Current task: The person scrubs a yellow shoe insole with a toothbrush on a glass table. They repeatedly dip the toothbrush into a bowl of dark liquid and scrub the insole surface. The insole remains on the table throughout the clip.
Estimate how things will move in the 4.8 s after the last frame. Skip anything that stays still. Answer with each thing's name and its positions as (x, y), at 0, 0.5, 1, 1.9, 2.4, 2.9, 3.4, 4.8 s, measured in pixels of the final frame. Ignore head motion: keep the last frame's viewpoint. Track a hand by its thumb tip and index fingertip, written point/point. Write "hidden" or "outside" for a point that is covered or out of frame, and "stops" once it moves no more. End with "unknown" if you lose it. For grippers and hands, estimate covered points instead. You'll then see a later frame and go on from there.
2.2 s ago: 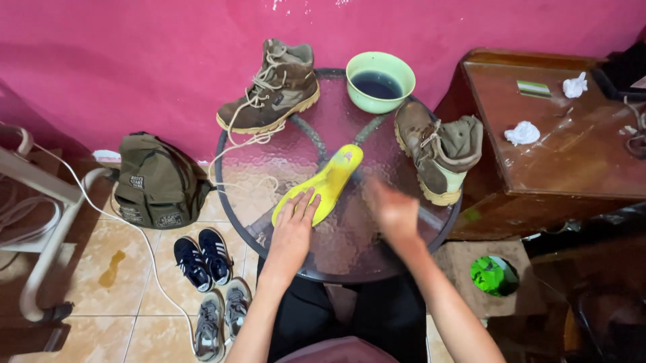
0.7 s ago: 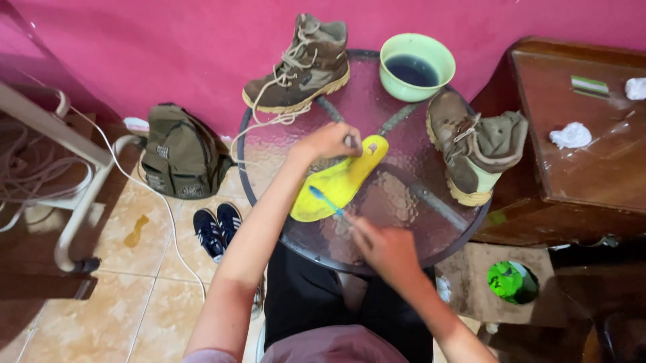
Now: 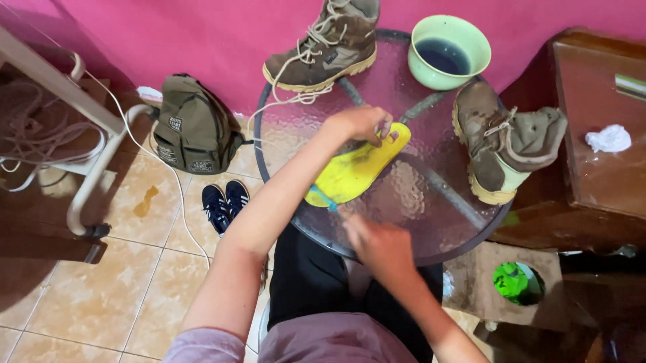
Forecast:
blue toothbrush: (329, 203) (350, 193) (366, 200) (397, 184) (369, 207) (396, 188) (368, 202) (414, 150)
left hand: (380, 147)/(383, 137) (381, 145)/(385, 139) (378, 145)/(392, 124) (366, 147)/(373, 142) (366, 157)/(371, 147) (359, 182)/(366, 158) (346, 192)/(344, 177) (357, 200)/(348, 173)
right hand: (347, 231)/(350, 226) (369, 229)/(366, 212) (389, 233)/(383, 216) (417, 216)/(414, 203) (394, 240)/(387, 230) (412, 217)/(411, 207) (390, 234)/(386, 225) (420, 167)/(425, 165)

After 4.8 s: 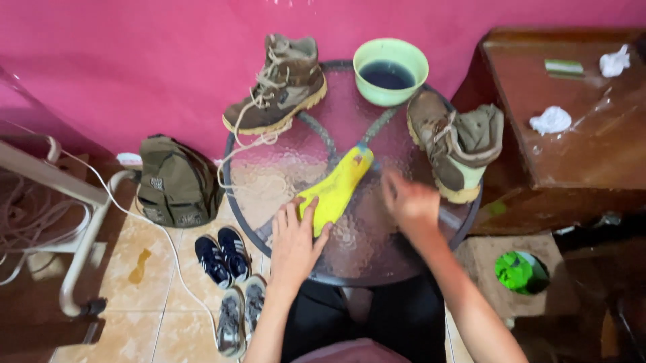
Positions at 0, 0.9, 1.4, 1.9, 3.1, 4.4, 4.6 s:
blue toothbrush: (376, 164) (368, 182) (382, 175) (368, 182) (381, 165) (366, 170) (343, 192)
right hand: (385, 180)/(389, 177) (380, 202)/(379, 194) (390, 197)/(390, 183) (383, 204)/(382, 195) (393, 183)/(391, 177) (380, 185)/(376, 179) (363, 212)/(352, 204)

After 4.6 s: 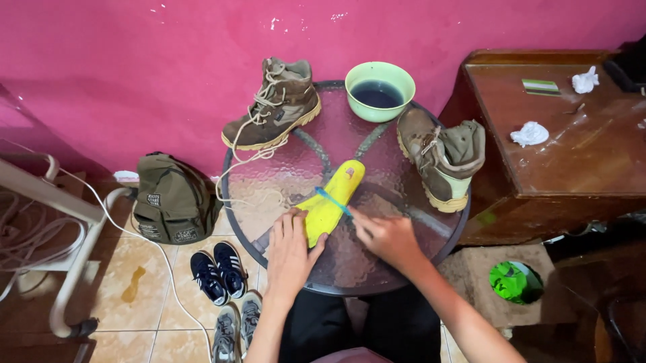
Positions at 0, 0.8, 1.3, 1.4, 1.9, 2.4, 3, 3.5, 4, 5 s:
blue toothbrush: (339, 205) (345, 221) (341, 225) (336, 249) (345, 225) (330, 257) (343, 259) (332, 269) (366, 218) (353, 206)
left hand: (325, 235)/(307, 215) (297, 236)/(301, 216) (328, 201)/(333, 197) (331, 202)/(338, 195) (331, 202)/(338, 196) (331, 202)/(339, 196) (332, 201)/(339, 196) (331, 201)/(339, 197) (330, 200)/(335, 193) (320, 174)/(331, 188)
right hand: (359, 224)/(349, 216) (363, 241)/(360, 233) (364, 242)/(359, 236) (354, 263)/(358, 264) (368, 243)/(364, 239) (362, 275)/(350, 265) (373, 278)/(370, 277) (361, 287)/(350, 273) (388, 239)/(385, 232) (373, 227)/(374, 222)

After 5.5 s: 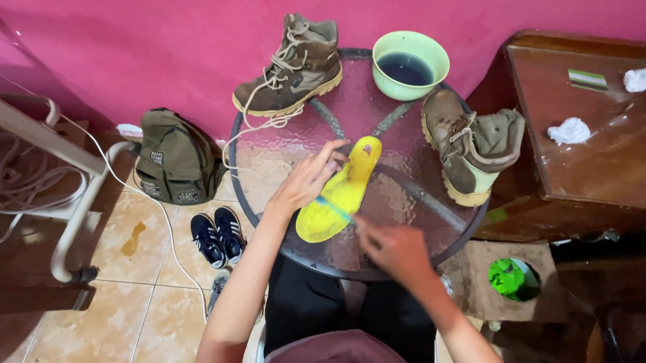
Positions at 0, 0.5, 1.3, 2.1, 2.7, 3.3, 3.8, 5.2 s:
blue toothbrush: (340, 213) (355, 207) (371, 181) (367, 184) (396, 173) (377, 196) (374, 196) (387, 168)
left hand: (332, 161)/(347, 141) (333, 164)/(348, 168) (337, 166)/(341, 148) (350, 195)/(344, 182) (352, 197)/(357, 175) (351, 198)/(358, 183) (351, 199)/(354, 177) (350, 199)/(354, 174)
right hand: (361, 235)/(360, 233) (370, 233)/(373, 230) (392, 202)/(400, 201) (378, 198)/(375, 191) (403, 196)/(403, 185) (387, 226)/(384, 211) (389, 226)/(386, 213) (394, 185)/(391, 177)

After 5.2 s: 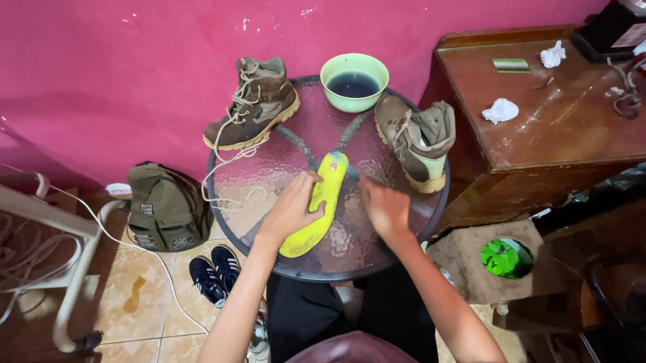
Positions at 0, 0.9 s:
blue toothbrush: (352, 173) (367, 166)
left hand: (323, 206)/(321, 183) (345, 185)/(329, 159)
right hand: (362, 187)/(359, 180) (375, 181)/(375, 167)

